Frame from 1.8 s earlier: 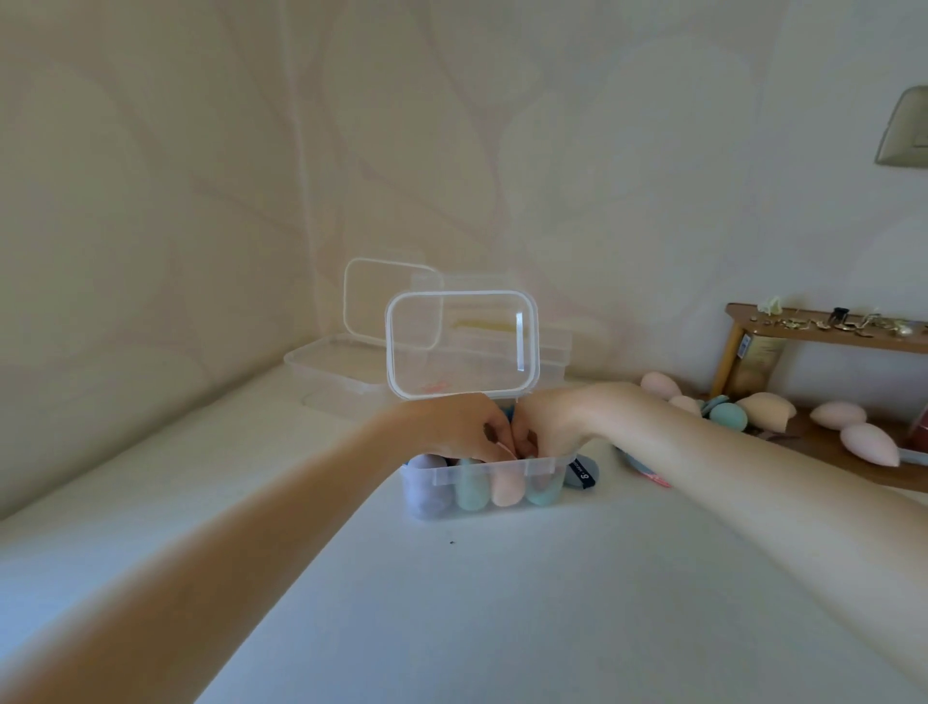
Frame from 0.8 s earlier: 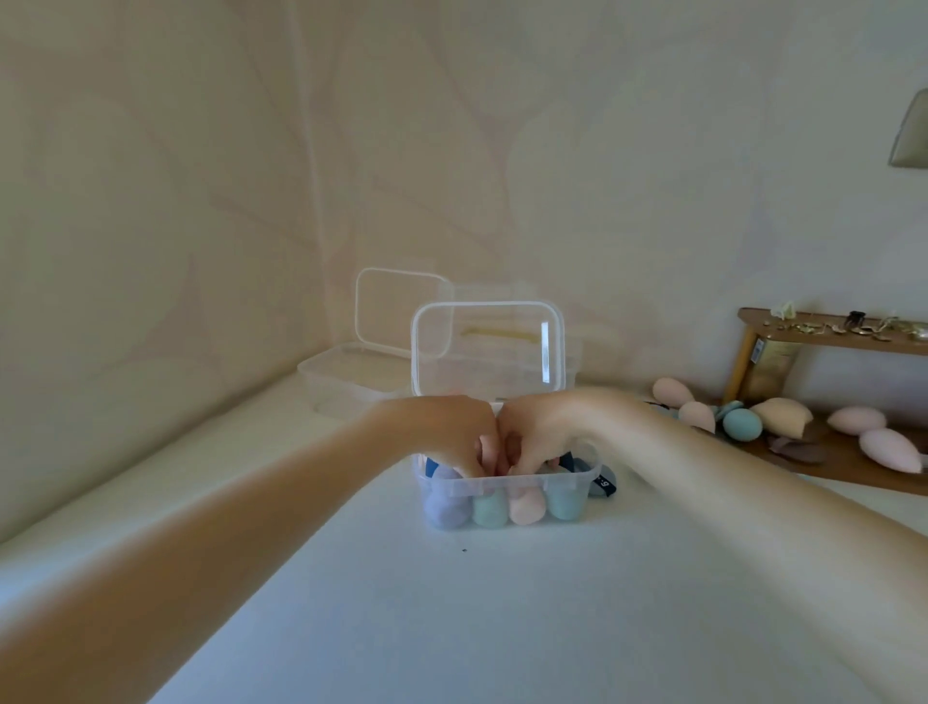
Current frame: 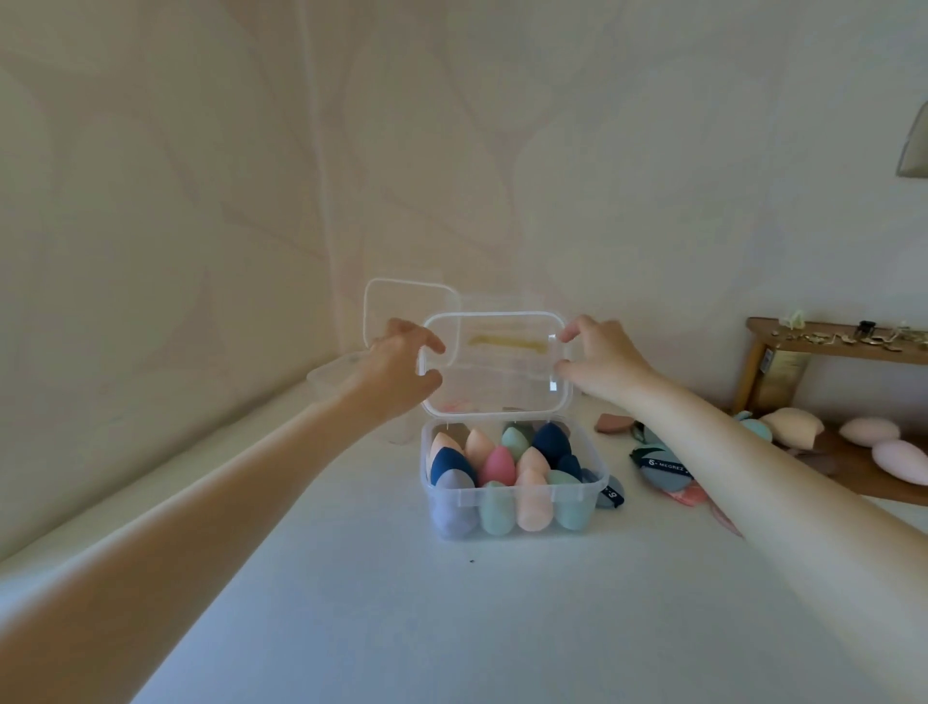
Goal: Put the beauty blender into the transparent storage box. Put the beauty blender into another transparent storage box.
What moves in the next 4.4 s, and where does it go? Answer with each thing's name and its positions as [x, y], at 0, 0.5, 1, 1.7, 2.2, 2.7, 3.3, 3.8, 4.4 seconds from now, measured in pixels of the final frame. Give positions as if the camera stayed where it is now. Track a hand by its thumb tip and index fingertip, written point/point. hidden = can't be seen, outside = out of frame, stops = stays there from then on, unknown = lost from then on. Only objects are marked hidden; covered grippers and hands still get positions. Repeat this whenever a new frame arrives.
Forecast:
clear lidded storage box: [512, 482] [508, 487] [509, 490] [411, 477] [314, 443] [277, 447] [279, 416] stops
clear lidded storage box: [348, 380] [348, 380] [348, 380] [348, 380] [348, 380] [300, 372] [453, 440] [537, 491] [573, 480]
left hand: [436, 368]/[444, 345] [453, 359]/[456, 349] [465, 482]/[457, 443] [365, 481]/[369, 427] [318, 458]/[313, 397] [334, 461]/[358, 425] [442, 355]/[445, 344] [549, 471]/[529, 424] [584, 466]/[557, 422]
right hand: [555, 362]/[556, 336] [547, 384]/[561, 376] [549, 500]/[546, 465] [448, 479]/[448, 458] [376, 378]/[361, 348] [373, 389]/[384, 385] [558, 433]/[552, 413] [697, 413]/[667, 398] [694, 412]/[691, 414]

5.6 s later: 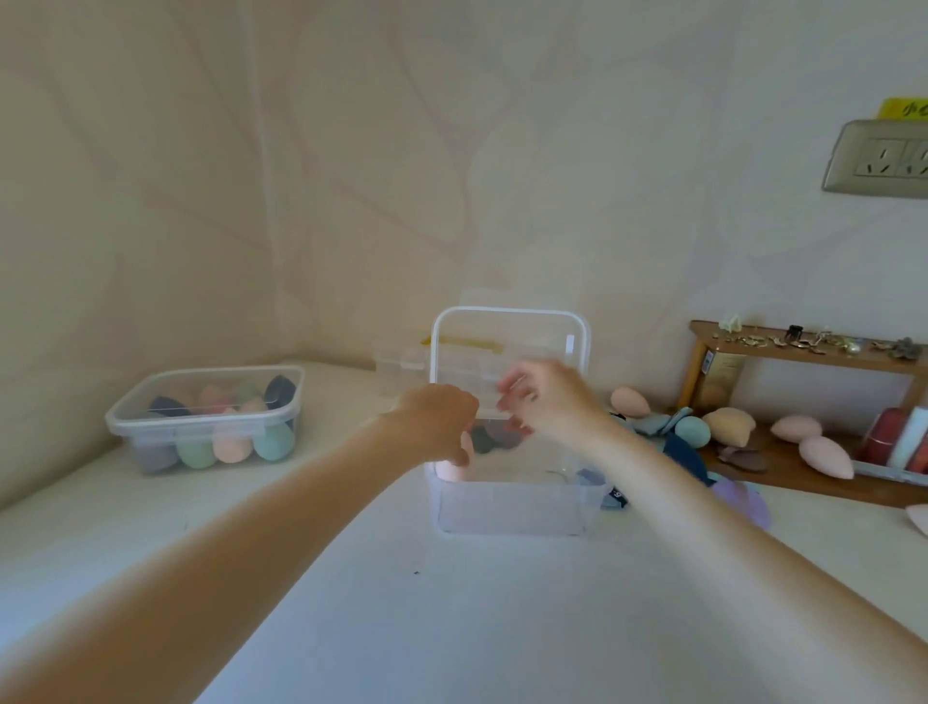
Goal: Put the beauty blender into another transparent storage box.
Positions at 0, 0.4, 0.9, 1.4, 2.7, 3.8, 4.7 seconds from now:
pink beauty blender: [451, 464] [455, 465] [455, 464] [461, 457] [482, 480] hidden hidden
pink beauty blender: [629, 402] [602, 400] [560, 398] [505, 394] [517, 467] hidden [510, 468]
navy beauty blender: [686, 459] [686, 459] [686, 459] [686, 459] [686, 459] [583, 388] [548, 473]
left hand: [467, 451]/[463, 425] [465, 463]/[463, 442] [474, 471]/[467, 443] [466, 461]/[466, 426] [519, 452]/[515, 419] [514, 469]/[531, 443] [509, 476]/[521, 440]
right hand: [507, 400]/[494, 394] [618, 375]/[606, 383] [606, 374]/[615, 363] [493, 407]/[494, 370] [519, 475]/[524, 467] [569, 392]/[573, 354] [530, 438]/[570, 456]

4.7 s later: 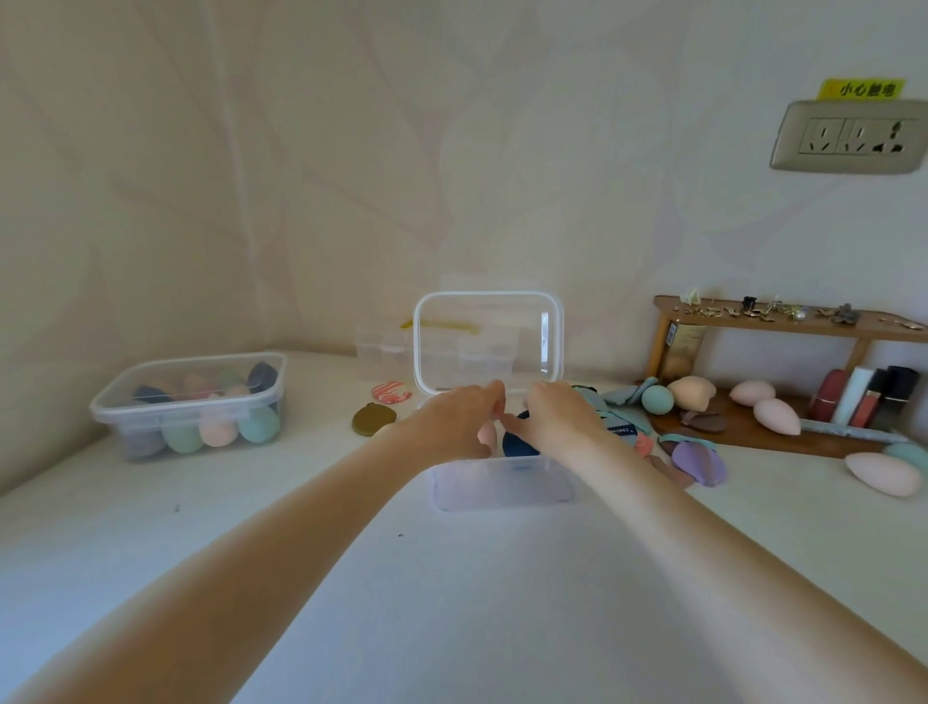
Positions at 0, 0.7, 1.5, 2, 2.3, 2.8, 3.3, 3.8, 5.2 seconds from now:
pink beauty blender: [486, 438] [489, 454] [523, 428] stops
navy beauty blender: [519, 438] [523, 434] [535, 437] [534, 436] [531, 435] [528, 434] [527, 434] [527, 434] [556, 425]
light teal beauty blender: [657, 399] [657, 399] [655, 395] [625, 328] [561, 418] [559, 434] [556, 441] [552, 448] hidden
left hand: [485, 445]/[495, 411] [506, 440]/[496, 415] [541, 432]/[524, 412] [542, 430]/[522, 412] [536, 429]/[518, 408] [532, 424]/[522, 403] [528, 421]/[516, 402] [526, 424]/[516, 405] [695, 405]/[703, 399]
right hand: [504, 409]/[539, 422] [518, 425]/[532, 430] [654, 416]/[647, 402] [611, 340]/[633, 318] [560, 424]/[577, 426] [563, 423]/[553, 409] [556, 419]/[548, 426] [551, 413]/[535, 407] [701, 406]/[674, 397]

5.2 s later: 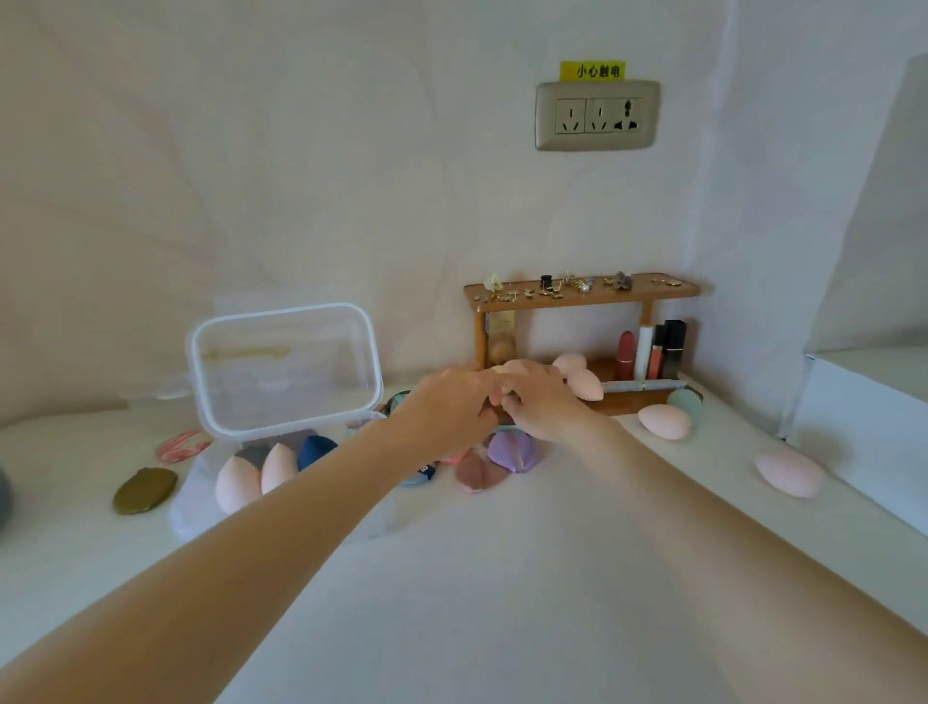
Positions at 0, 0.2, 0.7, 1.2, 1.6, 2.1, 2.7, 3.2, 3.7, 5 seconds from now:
peach beauty blender: [513, 372] [495, 373] [361, 353] [212, 494] [206, 530] [206, 526] [255, 507] [284, 494] [278, 500] [272, 509]
pale pink beauty blender: [523, 370] [523, 370] [523, 370] [523, 370] [523, 370] [523, 370] [525, 365] [527, 361] [401, 346] [328, 491]
left hand: [488, 397]/[501, 388] [453, 393]/[465, 388] [348, 332]/[333, 340] [215, 467]/[236, 446] [226, 455]/[242, 448] [225, 501]/[258, 436] [253, 495]/[297, 438] [279, 479]/[324, 425] [271, 484]/[319, 426] [277, 486]/[299, 431]
right hand: [510, 392]/[490, 387] [494, 387]/[480, 382] [341, 336]/[376, 325] [207, 476]/[232, 486] [191, 511]/[214, 522] [219, 512]/[212, 504] [478, 378]/[477, 375] [478, 363]/[508, 371] [377, 376]/[381, 327] [293, 481]/[295, 482]

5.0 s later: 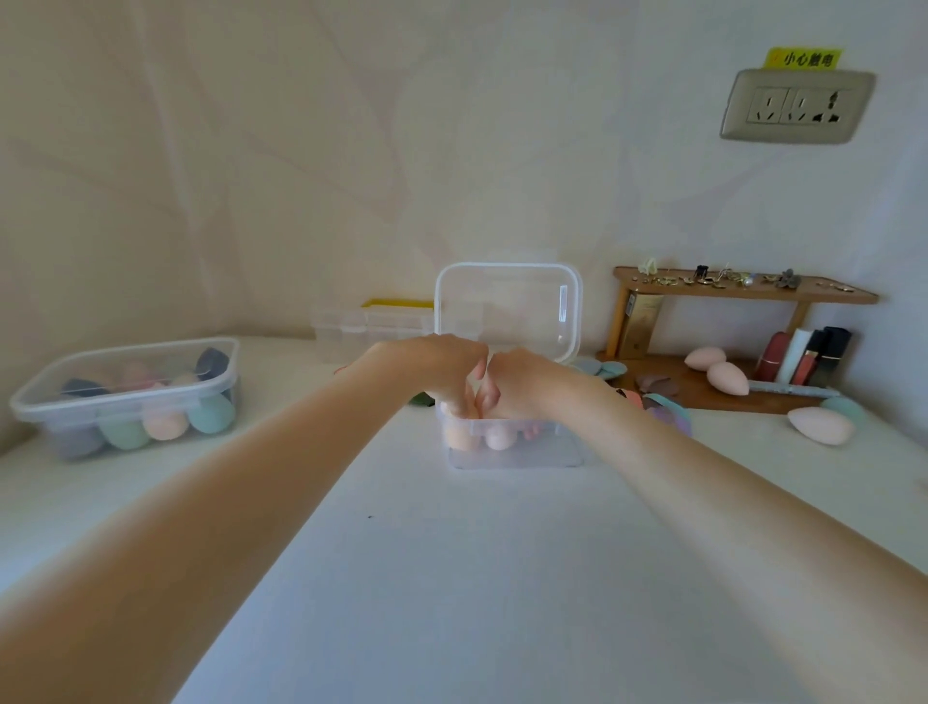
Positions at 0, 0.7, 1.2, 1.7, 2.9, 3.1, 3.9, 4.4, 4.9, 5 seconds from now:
pale pink beauty blender: [728, 379] [716, 367] [708, 358] [559, 402] [553, 421] [553, 421] [553, 421] [549, 432] [540, 430] [539, 430]
pale pink beauty blender: [705, 359] [705, 359] [705, 359] [705, 359] [701, 358] [701, 357] [640, 328] [580, 381] [571, 425] [570, 426]
left hand: [464, 415]/[476, 373] [616, 357]/[620, 359] [640, 360]/[643, 365] [519, 409]/[524, 395] [637, 343]/[646, 346] [651, 344]/[661, 352] [609, 328]/[614, 335] [568, 403]/[558, 397] [535, 404]/[533, 411] [538, 405]/[538, 413]
right hand: [479, 412]/[489, 413] [680, 349]/[678, 359] [711, 369]/[709, 348] [563, 406]/[536, 390] [705, 372]/[694, 366] [684, 364]/[700, 347] [622, 326]/[640, 307] [580, 394]/[566, 363] [550, 410]/[565, 409] [553, 409]/[562, 411]

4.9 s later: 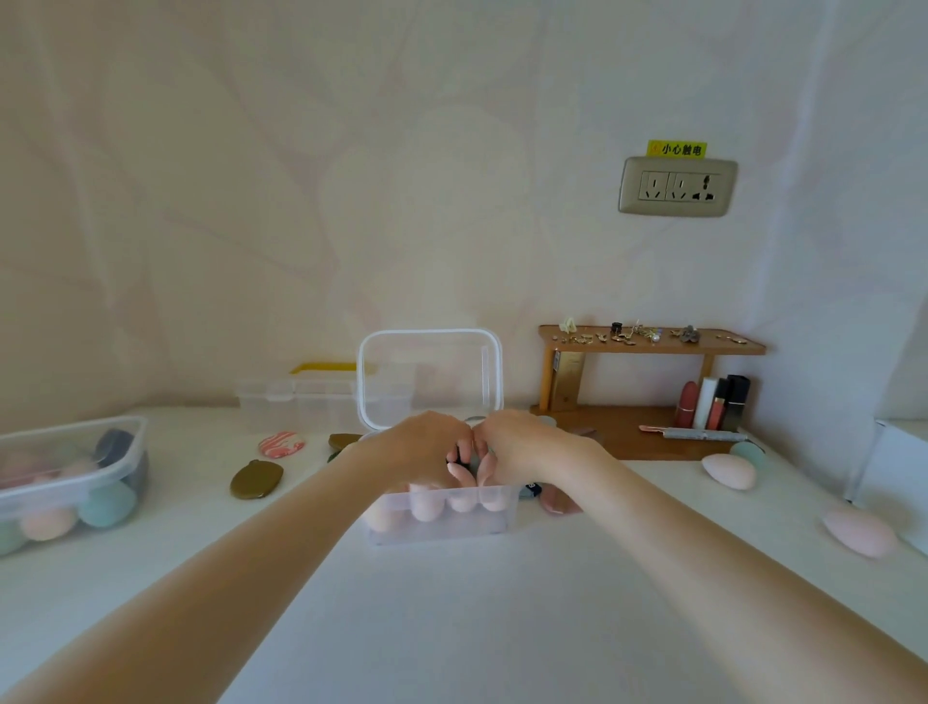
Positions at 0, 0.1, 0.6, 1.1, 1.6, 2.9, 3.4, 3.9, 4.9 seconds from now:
large pale pink beauty blender: [729, 470] [729, 470] [729, 470] [729, 470] hidden [395, 491] [387, 507] stops
left hand: [456, 472]/[456, 478] [459, 472]/[461, 480] [459, 474]/[468, 474] [557, 406]/[570, 414] [621, 442]/[626, 452] [391, 458]/[381, 463] [385, 447]/[377, 445] [372, 469]/[362, 463] [661, 479]/[669, 471]
right hand: [472, 476]/[486, 475] [475, 475]/[484, 476] [472, 473]/[488, 473] [592, 407]/[585, 415] [712, 467]/[704, 444] [403, 498]/[379, 477] [384, 502]/[388, 483] [393, 504]/[394, 494] [736, 475]/[730, 462]

